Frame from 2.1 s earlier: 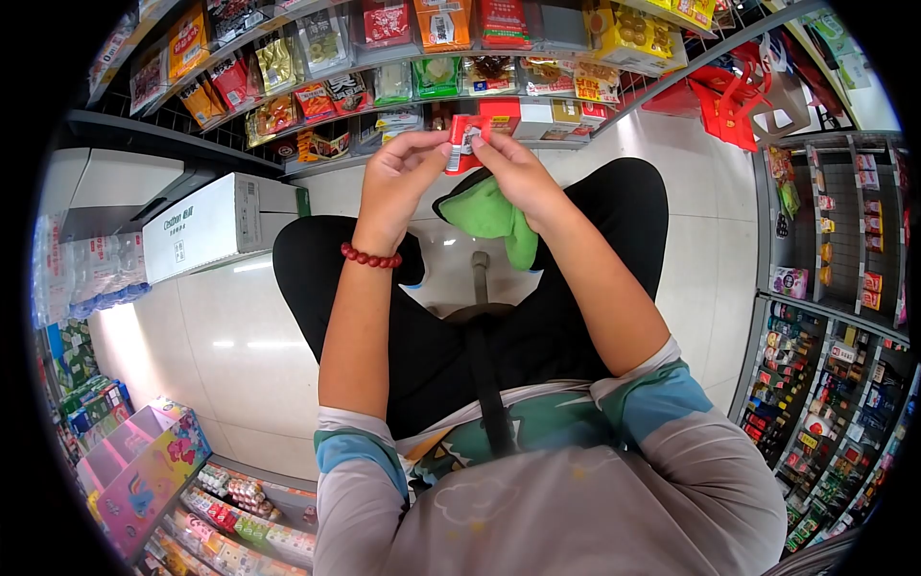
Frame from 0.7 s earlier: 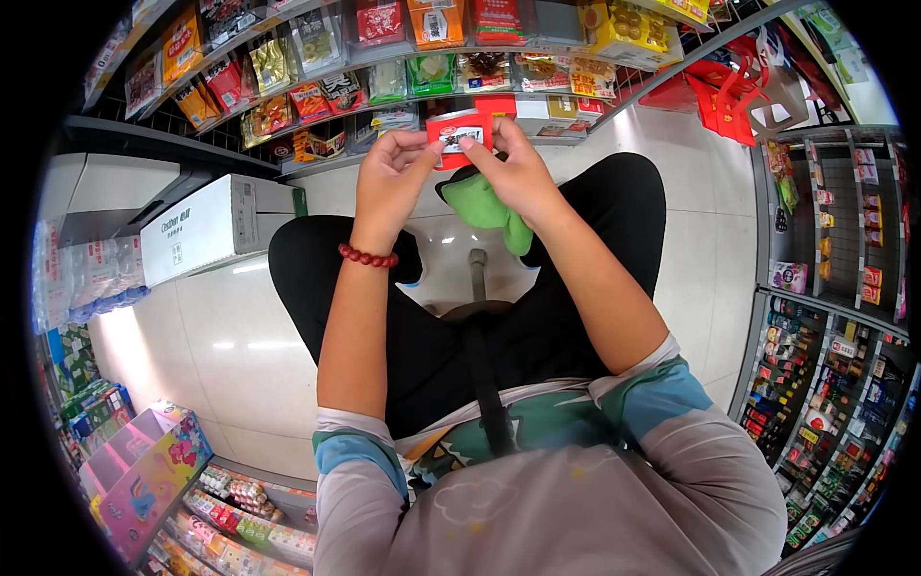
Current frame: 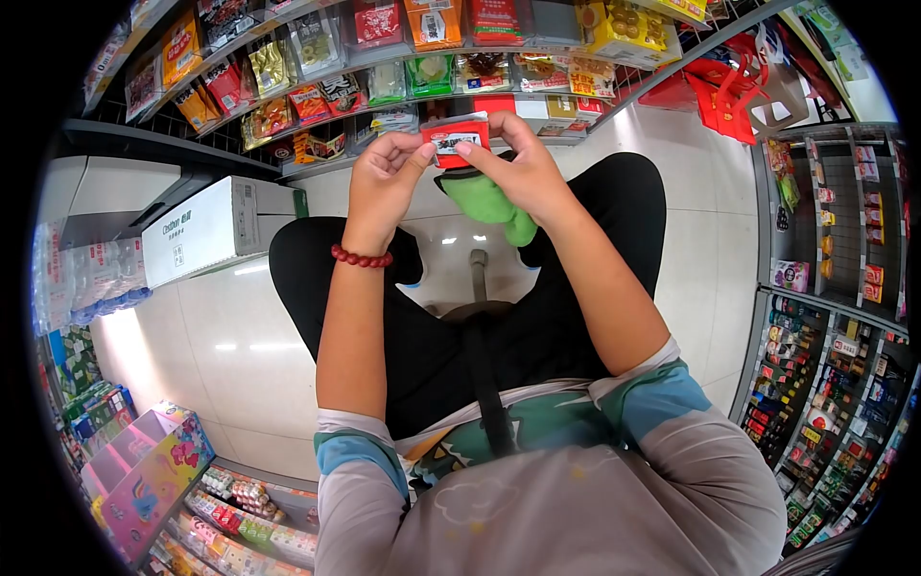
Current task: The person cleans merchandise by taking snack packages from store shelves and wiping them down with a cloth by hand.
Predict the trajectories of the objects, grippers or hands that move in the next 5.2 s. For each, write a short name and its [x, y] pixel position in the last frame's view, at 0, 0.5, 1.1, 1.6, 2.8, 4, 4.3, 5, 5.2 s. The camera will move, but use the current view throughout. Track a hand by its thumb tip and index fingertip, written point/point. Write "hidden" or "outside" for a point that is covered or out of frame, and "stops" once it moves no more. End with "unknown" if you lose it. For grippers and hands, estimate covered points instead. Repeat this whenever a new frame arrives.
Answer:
red snack packet: [456, 143] [440, 134] [438, 127] [437, 127] [444, 137] [447, 132] [425, 130] [410, 128] [409, 123]
green cleaning cloth: [486, 200] [491, 196] [489, 192] [484, 191] [484, 198] [482, 192] [516, 139] [477, 176] [480, 172]
left hand: [429, 148]/[428, 144] [405, 129]/[424, 124] [417, 137]/[422, 123] [419, 132]/[420, 122] [404, 144]/[416, 129] [410, 125]/[417, 121] [398, 123]/[428, 124] [383, 123]/[401, 103] [380, 125]/[397, 101]
right hand: [463, 146]/[471, 128] [476, 132]/[474, 125] [482, 125]/[476, 120] [481, 126]/[474, 122] [486, 127]/[471, 119] [478, 123]/[473, 119] [452, 171]/[451, 143] stops

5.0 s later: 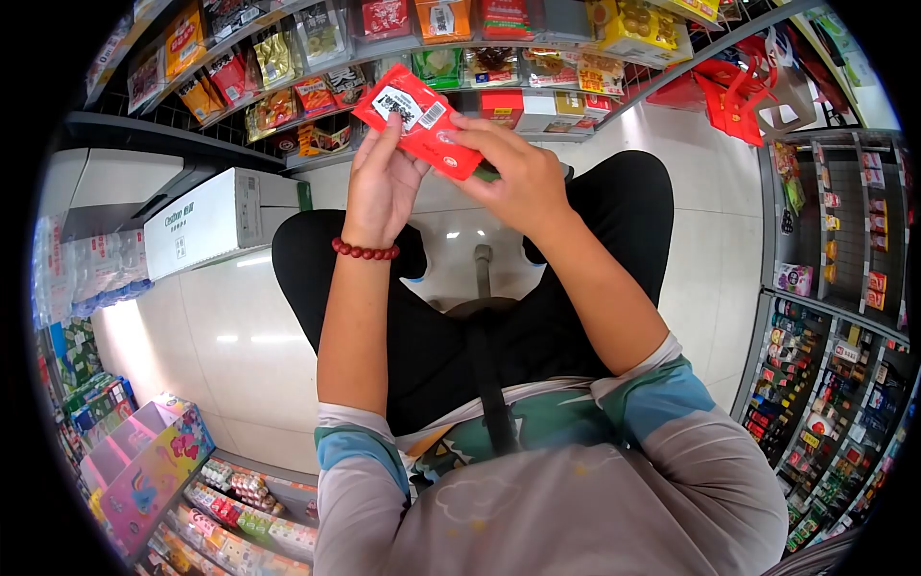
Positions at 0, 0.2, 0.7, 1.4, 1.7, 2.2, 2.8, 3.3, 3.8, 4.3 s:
red snack packet: [419, 121] [418, 116] [418, 112] [418, 146] [465, 173] [436, 116] [414, 129] [396, 146] [432, 132] [371, 143]
green cleaning cloth: [486, 171] [489, 167] [472, 175] [522, 162] [480, 159] [460, 121] [449, 217] [492, 178] [462, 172] [473, 244]
left hand: [391, 115]/[409, 95] [388, 117]/[405, 93] [387, 117]/[406, 91] [400, 119]/[422, 105] [445, 126]/[478, 125] [423, 122]/[467, 124] [397, 120]/[419, 114] [388, 118]/[395, 107] [428, 122]/[466, 120] [313, 133]/[354, 98]
right hand: [454, 170]/[458, 136] [454, 165]/[458, 132] [453, 155]/[457, 124] [552, 94]/[542, 98] [470, 137]/[484, 107] [447, 162]/[447, 147] [421, 184]/[433, 159] [494, 124]/[494, 118] [471, 146]/[467, 135] [442, 190]/[448, 178]

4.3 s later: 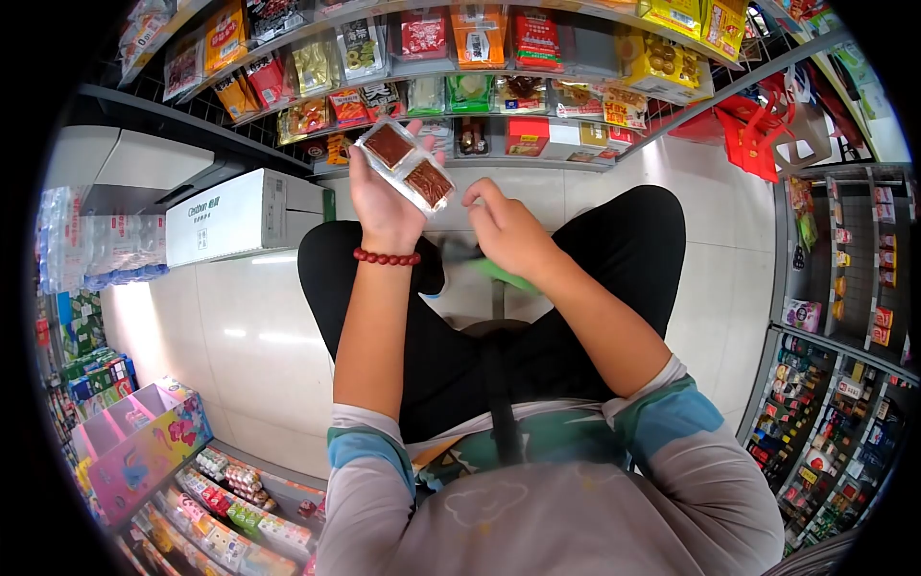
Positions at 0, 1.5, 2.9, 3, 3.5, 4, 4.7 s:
red snack packet: [407, 164] [452, 138] [424, 34] stops
green cleaning cloth: [495, 268] [496, 259] [454, 213] [453, 213] [449, 220] [462, 211] [504, 255]
white seaweed snack packet: [360, 49] [360, 49] [360, 49] [360, 49] [353, 44] [331, 62] [448, 170]
left hand: [351, 148]/[392, 118] [442, 151]/[436, 126] [422, 37]/[408, 21] [405, 39]/[389, 19] [371, 31]/[349, 18] [309, 58]/[320, 54] [441, 178]/[444, 166]
right hand: [470, 215]/[476, 204] [475, 183]/[466, 187] [431, 163]/[431, 166] [431, 163]/[431, 166] [420, 171]/[421, 173] [436, 154]/[434, 162] [468, 184]/[459, 187]

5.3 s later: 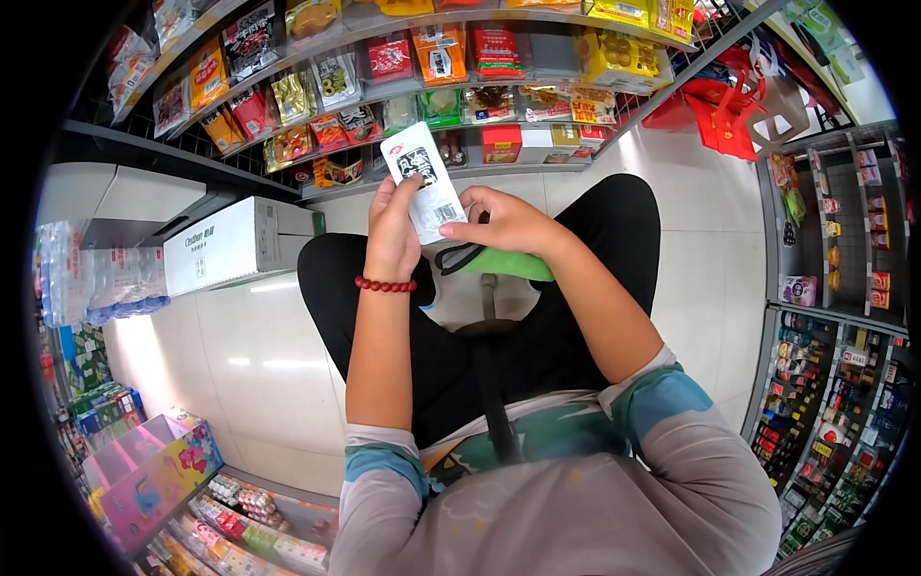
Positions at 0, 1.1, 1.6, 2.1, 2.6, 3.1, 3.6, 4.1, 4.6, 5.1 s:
green cleaning cloth: [498, 262] [476, 208] [471, 187] [450, 238] [491, 196] [477, 208] [439, 215] [448, 246] [476, 250] [474, 250]
white seaweed snack packet: [423, 181] [448, 191] [449, 206] [419, 174] [472, 197] [459, 203] [440, 192] [400, 194] [420, 180] [418, 172]
left hand: [415, 175]/[416, 163] [441, 170]/[451, 153] [423, 164]/[459, 164] [398, 160]/[416, 147] [453, 170]/[481, 167] [434, 171]/[474, 173] [415, 173]/[450, 173] [371, 167]/[389, 159] [400, 162]/[391, 150] [410, 164]/[422, 159]
right hand: [448, 234]/[456, 216] [469, 168]/[472, 151] [459, 178]/[456, 157] [436, 239]/[432, 217] [477, 156]/[483, 140] [464, 175]/[469, 158] [443, 224]/[439, 212] [442, 246]/[438, 238] [438, 215]/[441, 215] [434, 204]/[425, 208]

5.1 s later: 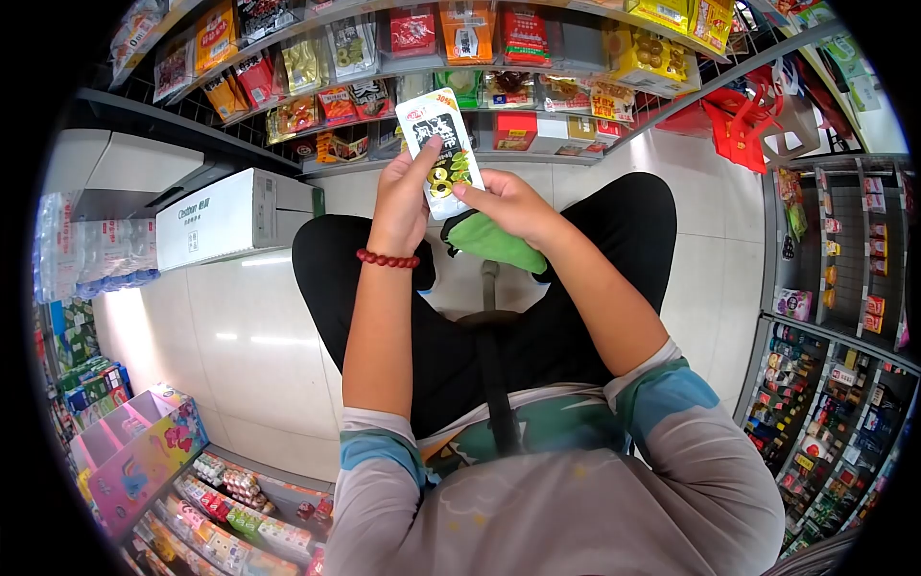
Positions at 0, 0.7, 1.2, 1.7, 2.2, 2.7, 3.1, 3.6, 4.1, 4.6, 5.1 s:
green cleaning cloth: [494, 240] [492, 241] [491, 239] [490, 241] [489, 244] [527, 233] [466, 194] [506, 205] [465, 174] [494, 203] [477, 239]
white seaweed snack packet: [440, 153] [439, 158] [441, 162] [440, 162] [436, 166] [426, 165] [454, 154] [477, 185] [474, 179] [472, 183] [437, 161]
left hand: [434, 144]/[445, 139] [432, 141]/[440, 137] [432, 147]/[440, 135] [428, 148]/[439, 137] [415, 137]/[447, 122] [386, 131]/[430, 115] [418, 136]/[474, 129] [452, 146]/[494, 134] [423, 147]/[485, 148] [454, 142]/[483, 150] [437, 143]/[446, 136]
right hand: [455, 188]/[444, 191] [453, 191]/[442, 193] [457, 189]/[445, 193] [457, 189]/[445, 193] [452, 196]/[442, 195] [499, 222]/[495, 196] [456, 210]/[457, 186] [494, 162]/[501, 148] [467, 186]/[458, 172] [486, 162]/[480, 149] [461, 194]/[451, 198]

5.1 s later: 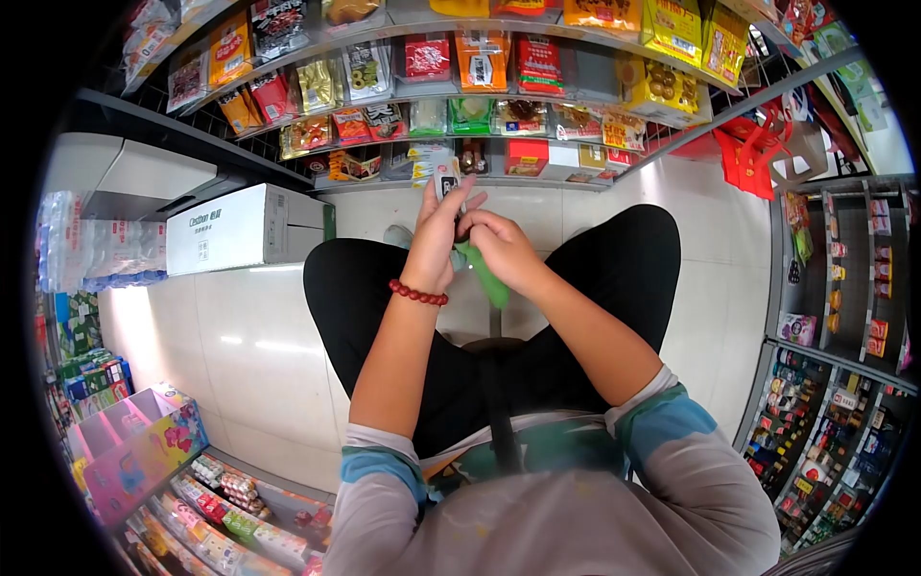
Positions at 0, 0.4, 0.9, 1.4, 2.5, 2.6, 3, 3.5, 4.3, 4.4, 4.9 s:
green cleaning cloth: [486, 274] [506, 268] [488, 278] [492, 263] [478, 212] [485, 212] [497, 243] [472, 261] [490, 265] stops
white seaweed snack packet: [449, 194] [416, 193] [426, 199] [386, 128] [364, 69] stops
left hand: [450, 178]/[458, 169] [411, 170]/[430, 164] [417, 177]/[437, 170] [384, 142]/[374, 130] [354, 87]/[327, 70] [365, 93]/[345, 79] [488, 243]/[473, 218] [474, 256]/[463, 248] [488, 261]/[477, 251] [488, 262]/[478, 250] [494, 265]/[484, 251]
right hand: [471, 229]/[462, 232] [471, 206]/[470, 233] [453, 227]/[446, 229] [475, 208]/[465, 221] [466, 164]/[467, 189] [479, 157]/[477, 179] [497, 175]/[490, 187] [529, 186]/[527, 174] [541, 185]/[539, 172] stops

